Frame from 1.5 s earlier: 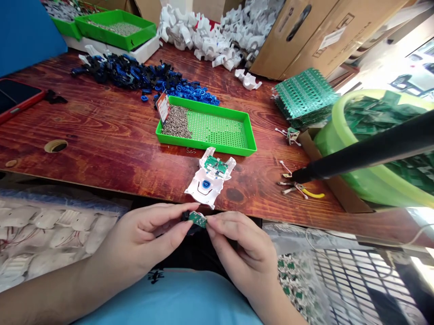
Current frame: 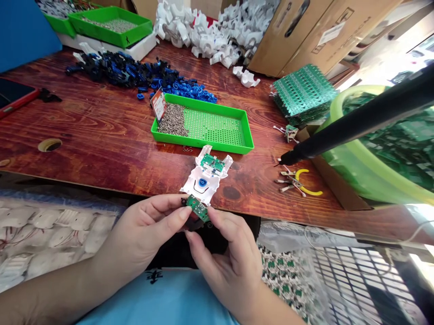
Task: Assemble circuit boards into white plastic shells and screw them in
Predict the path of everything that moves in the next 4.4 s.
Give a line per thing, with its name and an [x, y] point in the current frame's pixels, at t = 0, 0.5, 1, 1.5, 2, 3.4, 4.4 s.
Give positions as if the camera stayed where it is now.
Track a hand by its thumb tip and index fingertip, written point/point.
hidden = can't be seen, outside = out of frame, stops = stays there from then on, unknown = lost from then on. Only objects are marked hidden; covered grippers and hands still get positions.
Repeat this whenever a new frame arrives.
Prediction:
small green circuit board with black bracket and wire: [197, 209] [195, 208] [193, 212] [192, 213] [191, 210] [187, 233] [192, 261]
left hand: [191, 207]/[195, 199] [190, 208]/[195, 199] [189, 214]/[203, 196] [186, 217]/[198, 198] [188, 209]/[192, 203] [188, 235]/[195, 222] [177, 254]/[203, 242]
right hand: [197, 232]/[208, 213] [195, 232]/[205, 212] [203, 230]/[198, 216] [202, 228]/[197, 223] [191, 233]/[204, 209] [204, 241]/[200, 244] [211, 265]/[204, 274]

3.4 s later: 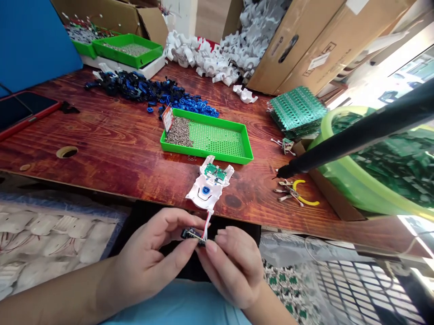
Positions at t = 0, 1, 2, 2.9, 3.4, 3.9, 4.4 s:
small green circuit board with black bracket and wire: [194, 237] [199, 263] [195, 262] [201, 250] [200, 229] [229, 168] [210, 195]
left hand: [195, 238]/[202, 226] [183, 257]/[210, 244] [166, 259]/[200, 246] [180, 246]/[210, 232] [199, 236]/[204, 231] [203, 187]/[195, 185] [208, 190]/[205, 188]
right hand: [209, 245]/[206, 247] [216, 268]/[209, 277] [211, 262]/[209, 261] [211, 267]/[217, 243] [203, 247]/[210, 228] [226, 179]/[236, 166] [212, 210]/[217, 191]

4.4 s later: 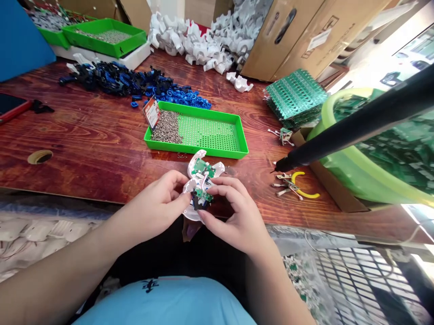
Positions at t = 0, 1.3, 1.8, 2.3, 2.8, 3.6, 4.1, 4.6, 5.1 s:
small green circuit board with black bracket and wire: [201, 196] [196, 206] [190, 220] [185, 229] [182, 228] [173, 220] [175, 227] [182, 224] [175, 182]
white plastic shell with circuit board: [200, 185] [192, 211] [187, 212] [185, 217] [185, 214] [179, 207] [182, 211] [189, 209] [174, 173]
left hand: [197, 191]/[195, 188] [181, 220]/[183, 193] [179, 227]/[182, 191] [177, 230]/[181, 197] [179, 231]/[184, 200] [177, 218]/[180, 193] [176, 228]/[176, 198] [181, 225]/[194, 201] [186, 179]/[193, 172]
right hand: [203, 212]/[207, 191] [199, 224]/[202, 200] [197, 240]/[198, 212] [195, 248]/[193, 222] [191, 233]/[187, 217] [189, 247]/[179, 221] [187, 236]/[185, 225] [191, 233]/[198, 226] [233, 186]/[243, 166]

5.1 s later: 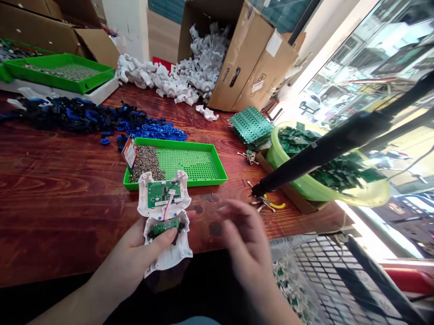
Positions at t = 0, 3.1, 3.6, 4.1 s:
small green circuit board with black bracket and wire: [166, 227] [164, 242] [162, 244] [157, 231]
white plastic shell with circuit board: [165, 218] [164, 236] [162, 238] [158, 225]
black electric screwdriver: [322, 151] [206, 147] [177, 148] [212, 125]
left hand: [180, 224]/[183, 209] [169, 238]/[178, 226] [170, 239]/[178, 234] [168, 229]/[175, 222]
right hand: [225, 222]/[231, 201] [213, 80]/[194, 126] [186, 123]/[179, 153] [214, 107]/[212, 112]

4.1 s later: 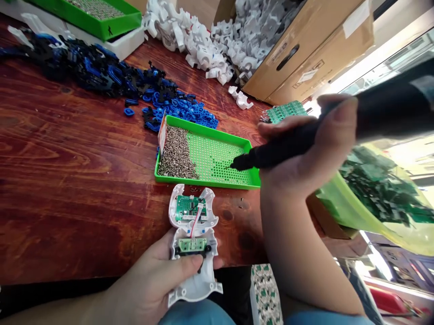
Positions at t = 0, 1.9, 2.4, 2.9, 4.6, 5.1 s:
left hand: [210, 250]/[211, 236] [211, 257]/[210, 236] [210, 260]/[207, 243] [212, 255]/[210, 235] [208, 253]/[209, 232] [208, 255]/[208, 238]

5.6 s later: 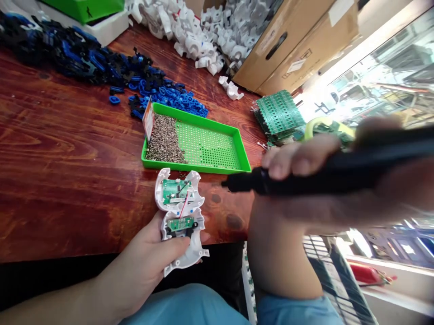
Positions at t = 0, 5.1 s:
small green circuit board with black bracket and wire: [181, 224] [190, 237]
white plastic shell with circuit board: [180, 217] [192, 227]
left hand: [197, 229]/[198, 216] [199, 236]/[201, 203]

